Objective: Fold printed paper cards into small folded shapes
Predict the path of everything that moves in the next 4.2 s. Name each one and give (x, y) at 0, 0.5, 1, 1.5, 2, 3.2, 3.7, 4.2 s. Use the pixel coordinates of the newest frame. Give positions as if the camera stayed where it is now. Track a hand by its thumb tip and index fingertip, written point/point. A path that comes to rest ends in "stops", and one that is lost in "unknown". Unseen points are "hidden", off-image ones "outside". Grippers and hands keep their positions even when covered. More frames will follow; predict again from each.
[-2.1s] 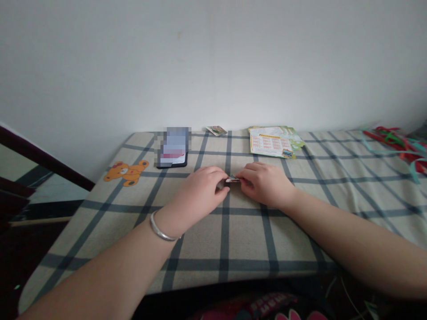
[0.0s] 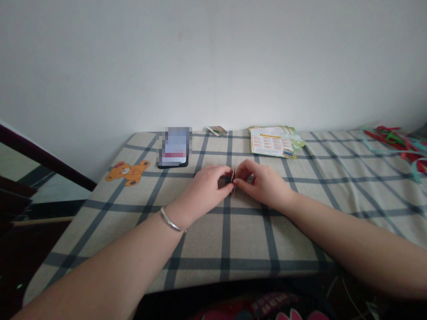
left hand: (231, 184)/(233, 176) (231, 184)/(234, 182) (230, 188)/(234, 185) (230, 190)/(233, 188) (230, 187)/(232, 187) (233, 185)/(231, 183) (236, 187)/(229, 191) (233, 182)/(230, 183)
right hand: (236, 182)/(238, 179) (241, 181)/(237, 182) (239, 186)/(235, 185) (239, 190)/(236, 187) (233, 193)/(237, 181) (235, 190)/(240, 191) (237, 187)/(240, 191) (237, 182)/(240, 187)

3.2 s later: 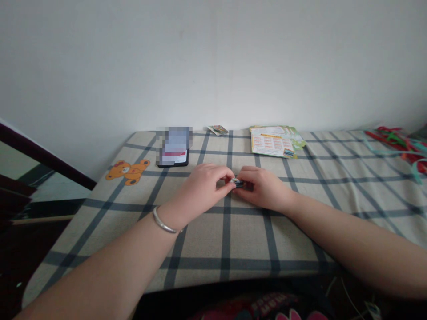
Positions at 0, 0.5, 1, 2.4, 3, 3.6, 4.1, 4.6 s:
left hand: (233, 184)/(232, 183) (237, 187)/(229, 191) (233, 181)/(231, 183) (233, 179)/(223, 188) (234, 179)/(225, 189) (232, 182)/(231, 181) stops
right hand: (235, 190)/(240, 191) (237, 187)/(241, 191) (237, 181)/(241, 187) (238, 180)/(246, 187) (238, 182)/(247, 191) (239, 183)/(237, 182) (238, 183)/(237, 183) (239, 184)/(238, 186)

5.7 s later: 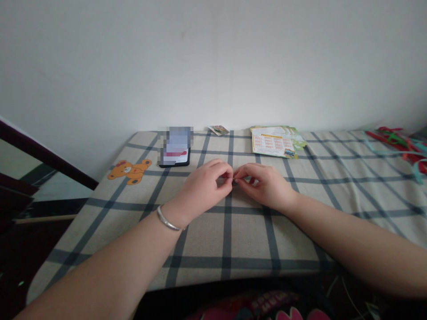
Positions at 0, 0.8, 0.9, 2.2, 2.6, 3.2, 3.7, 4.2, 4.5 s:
right hand: (241, 181)/(236, 183) (240, 178)/(237, 178) (241, 179)/(237, 178) (250, 179)/(239, 177) (241, 182)/(236, 177) (240, 182)/(238, 183) (240, 182)/(234, 181) (241, 183)/(238, 183) (235, 183)/(233, 183)

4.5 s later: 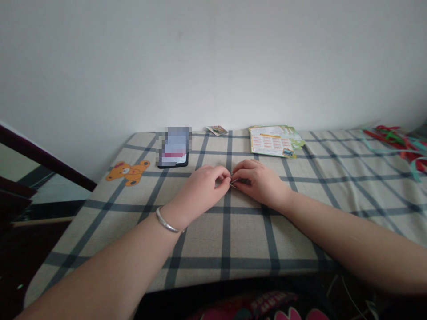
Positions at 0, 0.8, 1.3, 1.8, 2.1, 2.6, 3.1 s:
right hand: (234, 183)/(231, 183) (242, 181)/(238, 180) (242, 181)/(240, 184) (243, 183)/(241, 185) (243, 182)/(245, 180) (241, 183)/(244, 180) (241, 184)/(239, 177)

